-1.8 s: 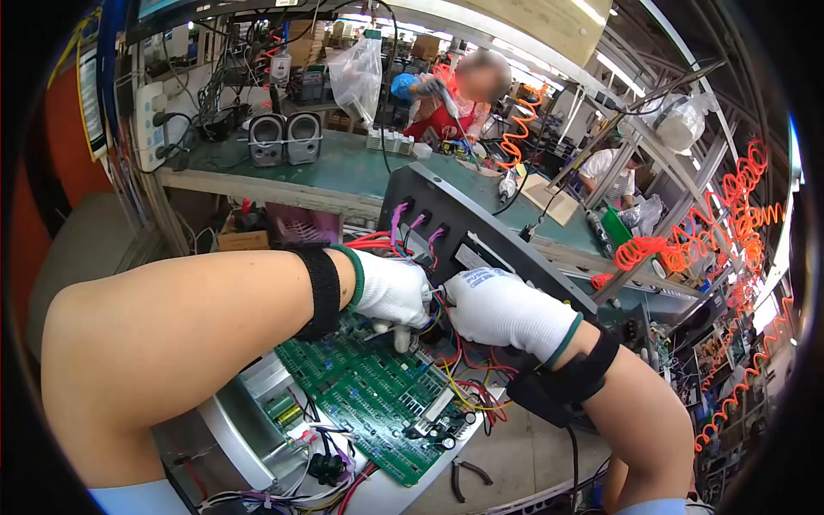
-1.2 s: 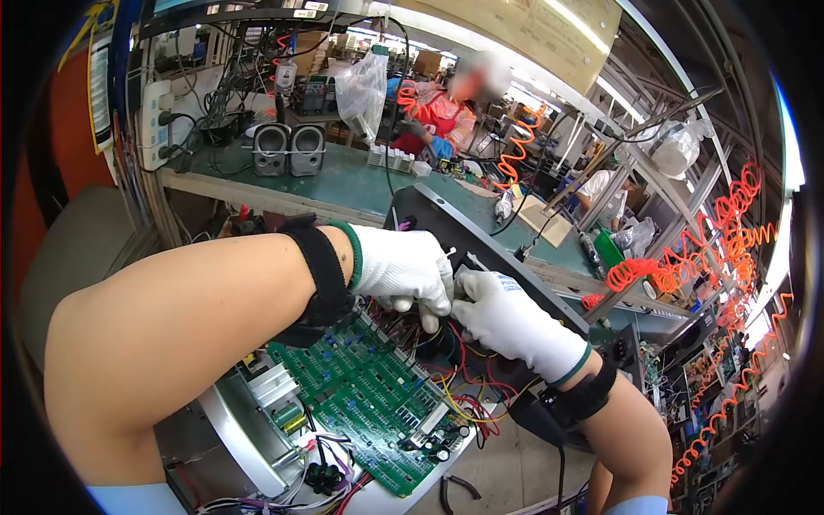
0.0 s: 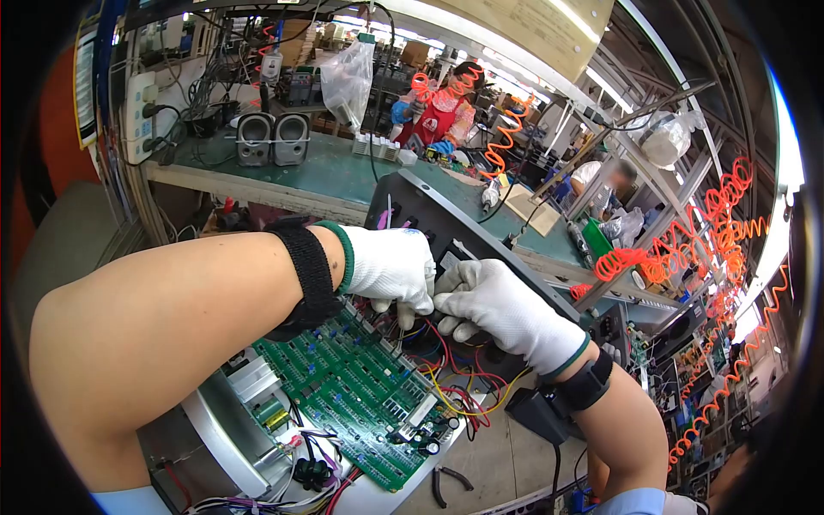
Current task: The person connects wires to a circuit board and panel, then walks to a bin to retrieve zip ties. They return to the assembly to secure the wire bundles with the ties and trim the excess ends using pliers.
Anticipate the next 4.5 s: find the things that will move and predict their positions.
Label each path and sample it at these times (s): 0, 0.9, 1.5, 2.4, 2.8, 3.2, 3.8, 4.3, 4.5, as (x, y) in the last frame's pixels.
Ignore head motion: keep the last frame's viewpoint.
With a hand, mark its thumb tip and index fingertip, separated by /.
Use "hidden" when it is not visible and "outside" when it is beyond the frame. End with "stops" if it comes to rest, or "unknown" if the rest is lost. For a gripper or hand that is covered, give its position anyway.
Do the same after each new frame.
white zip tie: (461, 248) (448, 277) (445, 280) hidden hidden hidden hidden hidden hidden
white zip tie: hidden hidden hidden (586, 280) (587, 272) (577, 365) (533, 376) hidden hidden
left hand: (425, 311)/(416, 314) (425, 318)/(419, 310) (424, 298)/(414, 296) (523, 308)/(523, 306) (507, 214)/(503, 224) (567, 369)/(553, 339) (503, 398)/(487, 382) (438, 408)/(408, 405) (439, 463)/(435, 451)
right hand: (440, 297)/(435, 301) (469, 272)/(465, 262) (420, 318)/(432, 311) (599, 308)/(612, 282) (648, 305)/(644, 291) (612, 351)/(622, 336) (563, 379)/(554, 362) (567, 396)/(562, 380) (478, 398)/(490, 370)

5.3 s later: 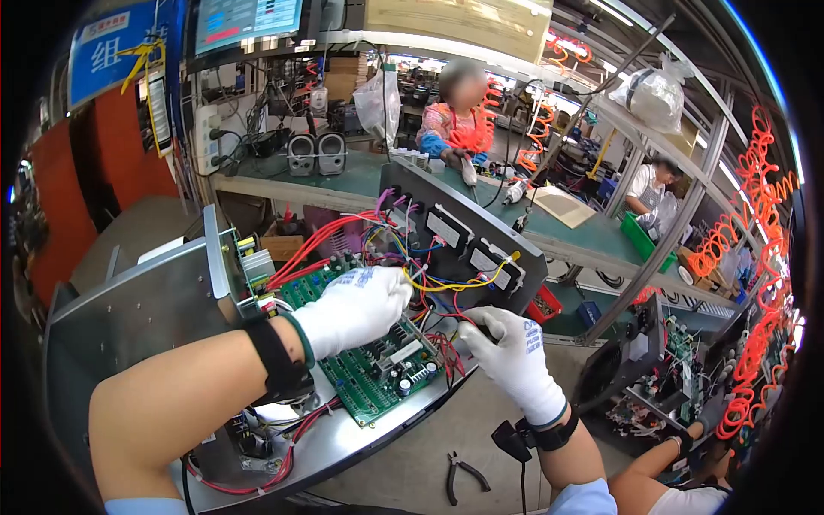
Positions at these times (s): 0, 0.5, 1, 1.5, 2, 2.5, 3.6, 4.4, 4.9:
bunch of white zip ties: hidden hidden (309, 303) (314, 309) (320, 312) (326, 307) (307, 293) hidden hidden
bundle of yellow, red and blue wires: (444, 294) (430, 300) (434, 296) (430, 296) (426, 296) (427, 300) (439, 311) (428, 296) (424, 305)
left hand: (407, 288)/(395, 299) (389, 307)/(381, 313) (377, 338)/(382, 326) (378, 345)/(384, 333) (387, 351)/(392, 338) (402, 346)/(394, 339) (375, 342)/(379, 335) (387, 302)/(382, 299) (358, 171)/(368, 155)
right hand: (465, 328)/(465, 321) (443, 313)/(444, 293) (437, 273)/(443, 268) (449, 316)/(454, 308) (442, 316)/(451, 304) (434, 305)/(437, 282) (418, 225)/(422, 222) (432, 254)/(438, 228) (507, 263)/(503, 247)

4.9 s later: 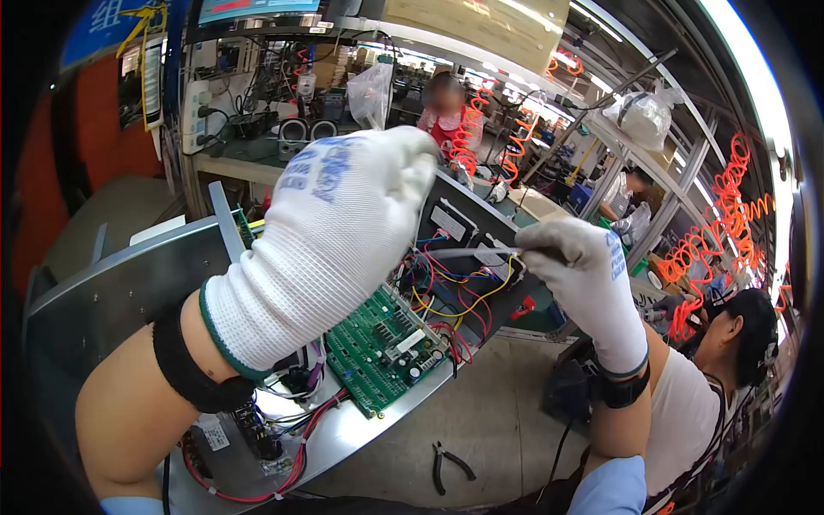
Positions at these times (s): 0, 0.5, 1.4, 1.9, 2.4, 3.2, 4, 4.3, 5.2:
white zip tie: (474, 252) (449, 239) (419, 222) (421, 221) (423, 223) (419, 224) (438, 273) (440, 269) (444, 250)
bundle of yellow, red and blue wires: (452, 294) (429, 294) (433, 271) (433, 273) (434, 272) (435, 277) (445, 285) (446, 285) (452, 288)
left hand: (424, 160)/(425, 146) (388, 306)/(386, 309) (419, 283)/(418, 290) (415, 288)/(406, 290) (413, 287)/(412, 288) (411, 259)/(405, 254) (437, 271)/(437, 272) (434, 278)/(432, 278) (436, 265)/(433, 256)
right hand: (530, 256)/(526, 242) (455, 330)/(455, 283) (456, 280)/(457, 265) (446, 253)/(440, 250) (448, 256)/(439, 256) (450, 263)/(447, 257) (451, 268)/(442, 265) (456, 261)/(445, 259) (455, 255)/(458, 257)

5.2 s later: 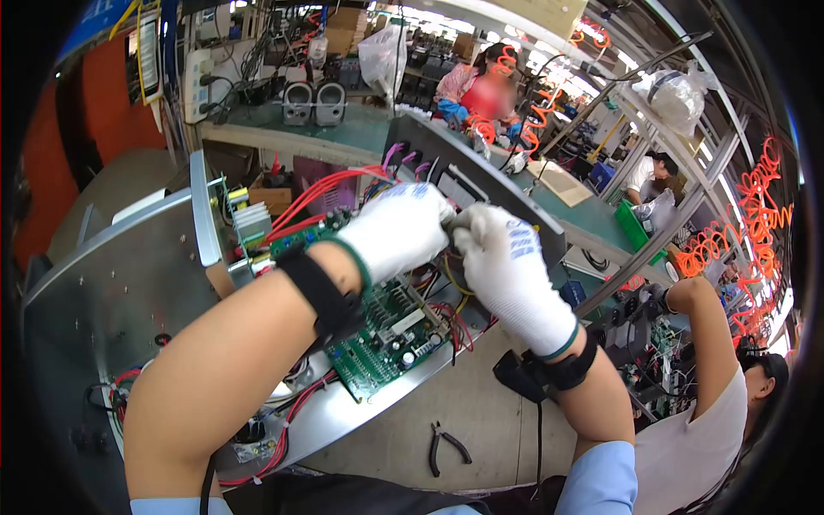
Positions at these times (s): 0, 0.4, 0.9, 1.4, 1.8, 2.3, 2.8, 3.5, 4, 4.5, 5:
white zip tie: (449, 223) (458, 225) (472, 216) (479, 215) (467, 218) (451, 221) stops
white zip tie: hidden hidden hidden hidden hidden (465, 439) (484, 442) (484, 268) (492, 261) (494, 260) (472, 293)
bundle of yellow, red and blue wires: (451, 273) (451, 273) (431, 267) (435, 254) (447, 262) (459, 269) (459, 269) (459, 269) (461, 276) (460, 281) (454, 269)
left hand: (439, 240)/(437, 229) (430, 207)/(424, 209) (426, 215)/(418, 205) (450, 214)/(451, 211) (460, 215)/(447, 218) (451, 439)/(472, 387) (446, 447)/(456, 413) (465, 277)/(459, 269) (478, 269)/(465, 271) (478, 272)/(472, 269) (431, 319)/(435, 312)
right hand: (460, 230)/(463, 232) (491, 210)/(482, 199) (440, 260)/(451, 248) (439, 256)/(446, 251) (429, 256)/(450, 251) (462, 450)/(470, 432) (515, 457)/(521, 443) (505, 337)/(500, 321) (487, 304)/(489, 278) (486, 340)/(475, 312) (475, 307)/(472, 283)

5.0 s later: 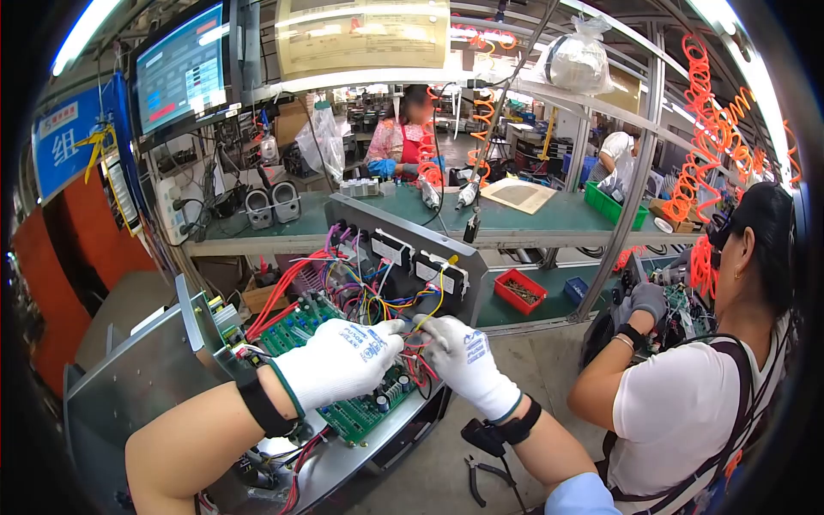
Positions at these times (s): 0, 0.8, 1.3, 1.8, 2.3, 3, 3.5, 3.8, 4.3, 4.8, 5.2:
white zip tie: (412, 331) hidden hidden hidden (395, 298) (401, 291) (401, 291) (393, 327) (409, 326) stops
left hand: (382, 361)/(385, 355) (414, 336)/(411, 342) (398, 306)/(399, 315) (373, 327)/(375, 333) (387, 317)/(392, 326) (393, 311)/(406, 311) (389, 311)/(399, 308) (383, 343)/(391, 338) (405, 330)/(408, 340) (404, 339)/(394, 345) (401, 327)/(400, 320)
right hand: (427, 342)/(417, 321) (423, 342)/(428, 291) (413, 346)/(412, 310) (418, 325)/(416, 317) (412, 325)/(406, 331) (419, 315)/(410, 316) (415, 322)/(418, 312) (413, 319)/(410, 312) (423, 315)/(413, 312) (418, 334)/(415, 318) (423, 345)/(422, 327)

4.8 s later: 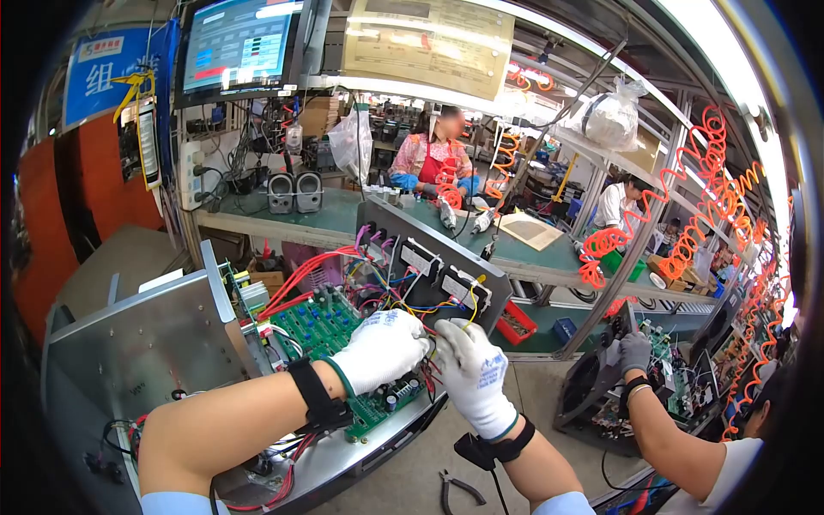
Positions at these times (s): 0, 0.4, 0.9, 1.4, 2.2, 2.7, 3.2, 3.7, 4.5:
white zip tie: (430, 335) (436, 331) (443, 336) (442, 341) (441, 343) (430, 350) (427, 358) (441, 347) hidden
bundle of yellow, red and blue wires: (430, 313) (444, 315) (436, 311) (434, 313) (436, 314) (444, 324) (442, 317) (433, 321) (433, 321)
left hand: (427, 344)/(415, 348) (429, 331)/(427, 326) (432, 349)/(432, 346) (434, 352)/(431, 347) (436, 354)/(429, 351) (436, 362)/(428, 310) (422, 352)/(427, 329) (410, 282)/(415, 249) (248, 343)/(290, 283)
right hand: (442, 341)/(442, 326) (445, 352)/(448, 335) (460, 334)/(451, 325) (454, 338)/(451, 327) (446, 346)/(446, 340) (437, 365)/(440, 354) (452, 362)/(448, 356) (497, 353)/(490, 342) (430, 397)/(449, 369)

